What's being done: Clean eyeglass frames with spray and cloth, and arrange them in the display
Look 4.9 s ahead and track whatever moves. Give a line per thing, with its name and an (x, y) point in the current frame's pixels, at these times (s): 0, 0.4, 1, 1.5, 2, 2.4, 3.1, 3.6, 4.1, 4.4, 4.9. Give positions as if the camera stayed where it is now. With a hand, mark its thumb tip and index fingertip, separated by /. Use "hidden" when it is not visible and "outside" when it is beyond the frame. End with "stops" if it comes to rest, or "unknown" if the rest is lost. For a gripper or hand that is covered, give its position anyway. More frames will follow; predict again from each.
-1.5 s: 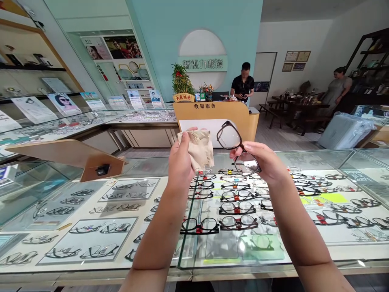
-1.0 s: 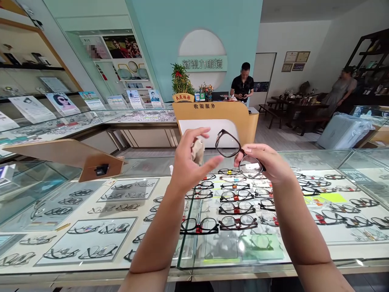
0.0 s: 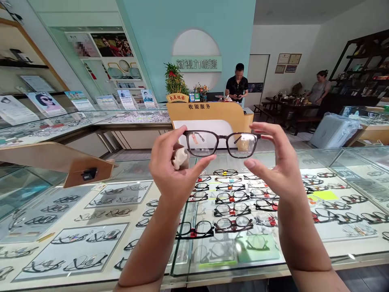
dark thick-rimmed eyeglasses with orange tag: (222, 143) (217, 140) (220, 137) (222, 138) (220, 138) (219, 139) (221, 135) (224, 135) (221, 140) (222, 136) (218, 136)
beige cleaning cloth: (180, 158) (177, 158) (177, 158) (180, 157) (180, 160) (180, 160) (181, 152) (185, 152) (185, 157) (185, 155) (188, 153)
left hand: (217, 158)/(189, 128) (211, 152)/(183, 129) (207, 150)/(186, 130) (209, 149)/(188, 131) (211, 153)/(186, 129) (212, 152)/(186, 129) (209, 147)/(190, 128) (212, 148)/(196, 131) (214, 151)/(193, 132) (212, 149)/(190, 128) (211, 147)/(187, 124)
right hand: (242, 160)/(248, 129) (237, 157)/(250, 126) (241, 150)/(250, 124) (241, 150)/(249, 124) (239, 151)/(241, 128) (238, 151)/(238, 130) (238, 148)/(248, 122) (240, 148)/(254, 120) (238, 149)/(240, 131) (237, 148)/(245, 125) (233, 151)/(245, 123)

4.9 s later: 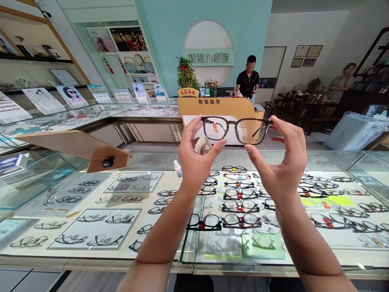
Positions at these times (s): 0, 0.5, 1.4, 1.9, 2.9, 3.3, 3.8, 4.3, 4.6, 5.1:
dark thick-rimmed eyeglasses with orange tag: (234, 130) (232, 131) (240, 135) (240, 135) (235, 139) (242, 139) (223, 146) (209, 197) (207, 204) (205, 205)
dark thin-rimmed eyeglasses with red and white tag: (205, 191) (205, 191) (205, 191) (205, 191) (205, 191) (205, 191) (205, 191) (205, 191) (205, 191) (186, 210)
beige cleaning cloth: (202, 146) (198, 148) (206, 151) (207, 150) (206, 154) (215, 169) (203, 175) (181, 170) (197, 181) (199, 185)
left hand: (225, 141)/(203, 117) (227, 142)/(195, 119) (235, 148)/(204, 121) (235, 147)/(207, 120) (239, 153)/(203, 125) (221, 136)/(225, 136) (205, 149)/(209, 156) (189, 168)/(189, 171) (201, 187)/(201, 188) (203, 193)/(202, 192)
right hand: (250, 146)/(266, 117) (253, 144)/(266, 116) (279, 129)/(274, 126) (280, 129)/(275, 127) (268, 130)/(262, 130) (251, 149)/(250, 137) (230, 164)/(226, 162) (206, 201)/(207, 200) (200, 210)/(206, 207) (199, 216)/(208, 212)

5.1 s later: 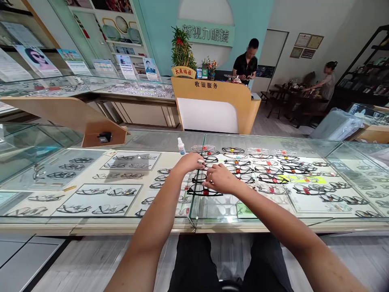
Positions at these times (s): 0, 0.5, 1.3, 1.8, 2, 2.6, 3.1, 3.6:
dark thin-rimmed eyeglasses with red and white tag: (204, 166) (258, 134) (260, 106) (256, 108) (252, 112) (255, 111) (246, 105) (253, 101)
beige cleaning cloth: (201, 161) (201, 140) (229, 123) (225, 122) (227, 124) (231, 126) (224, 120) (225, 121)
left hand: (204, 168)/(202, 167) (216, 144)/(210, 146) (252, 125)/(244, 119) (247, 124)/(241, 119) (246, 126)/(241, 121) (252, 128)/(245, 124) (245, 120)/(237, 113) (247, 122)/(238, 113)
right hand: (202, 184)/(209, 183) (226, 155)/(248, 166) (251, 121)/(251, 130) (262, 116)/(259, 127) (280, 107)/(277, 110) (259, 117)/(280, 95) (268, 122)/(272, 100) (254, 120)/(250, 110)

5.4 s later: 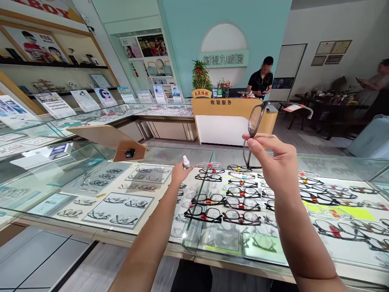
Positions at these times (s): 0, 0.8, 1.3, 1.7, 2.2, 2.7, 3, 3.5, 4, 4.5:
dark thin-rimmed eyeglasses with red and white tag: (253, 136) (257, 133) (231, 144) (229, 148) (243, 138) (248, 134) (250, 135) (248, 135) (257, 131) (255, 131)
beige cleaning cloth: hidden (220, 163) (208, 161) (203, 159) (198, 157) (194, 156) (183, 163) (192, 161) (206, 159) (230, 154)
small white spray bottle: (186, 164) (223, 139) (203, 143) (204, 141) (214, 149) (188, 134) (180, 155) (183, 161) stops
left hand: (193, 166)/(188, 166) (227, 148)/(221, 148) (203, 128)/(216, 154) (212, 131)/(214, 151) (229, 143)/(218, 158) (198, 138)/(196, 137) (187, 155)/(184, 156) (189, 165)/(185, 164) unknown
right hand: (247, 143)/(243, 148) (251, 136)/(246, 141) (230, 144)/(223, 150) (226, 147)/(220, 155) (242, 136)/(233, 140) (249, 133)/(239, 137) (251, 133)/(242, 138) (249, 135)/(241, 138) (259, 131)/(248, 134) (258, 131)/(248, 136)

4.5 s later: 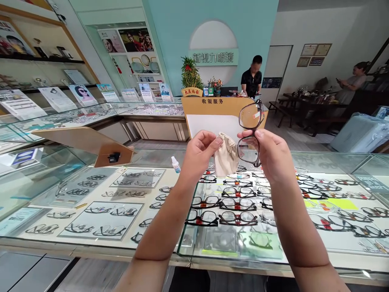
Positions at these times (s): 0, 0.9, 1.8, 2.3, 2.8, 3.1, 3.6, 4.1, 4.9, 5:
dark thin-rimmed eyeglasses with red and white tag: (251, 131) (237, 137) (236, 136) (233, 137) (234, 137) (233, 137) (237, 137) (233, 140) (236, 138) (237, 136)
left hand: (226, 139)/(216, 142) (230, 143)/(217, 139) (233, 148)/(235, 144) (241, 155)/(238, 142) (241, 156)/(237, 139) (241, 151)/(235, 141) (236, 150)/(236, 153) (233, 144)/(234, 145) (227, 140)/(233, 149) (223, 138)/(231, 149)
right hand: (254, 131)/(244, 137) (236, 138)/(228, 139) (238, 137)/(230, 140) (236, 136)/(229, 138) (235, 135)/(228, 138) (234, 137)/(225, 139) (238, 136)/(229, 140) (233, 140)/(223, 141) (235, 138)/(226, 139) (239, 137)/(230, 139)

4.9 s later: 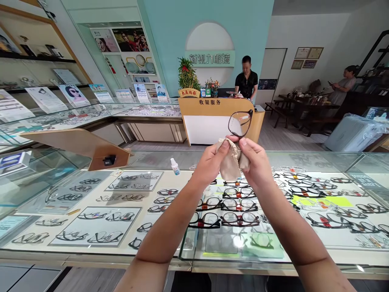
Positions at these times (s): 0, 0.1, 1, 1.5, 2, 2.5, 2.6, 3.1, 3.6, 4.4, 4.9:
dark thin-rimmed eyeglasses with red and white tag: (239, 139) (241, 137) (227, 153) (230, 152) (232, 152) (224, 148) (221, 154) (233, 149) (245, 156) (226, 132) (228, 131)
beige cleaning cloth: (230, 160) (226, 160) (218, 155) (217, 152) (215, 150) (211, 148) (212, 147) (194, 155) (209, 153) (185, 147) (188, 144)
left hand: (231, 140)/(235, 150) (227, 138)/(233, 150) (227, 140)/(222, 146) (230, 146)/(224, 142) (212, 129)/(216, 136) (199, 129)/(211, 122) (200, 129)/(212, 123) (179, 124)/(182, 150) (236, 167)/(225, 131) (221, 145)/(193, 119) (218, 141)/(196, 121)
right hand: (239, 138)/(229, 140) (243, 138)/(234, 140) (226, 159)/(225, 168) (229, 153)/(226, 161) (231, 148)/(226, 157) (221, 156)/(220, 158) (217, 160)/(217, 163) (234, 154)/(231, 164) (243, 151)/(241, 169) (241, 151)/(259, 120) (243, 146)/(257, 122)

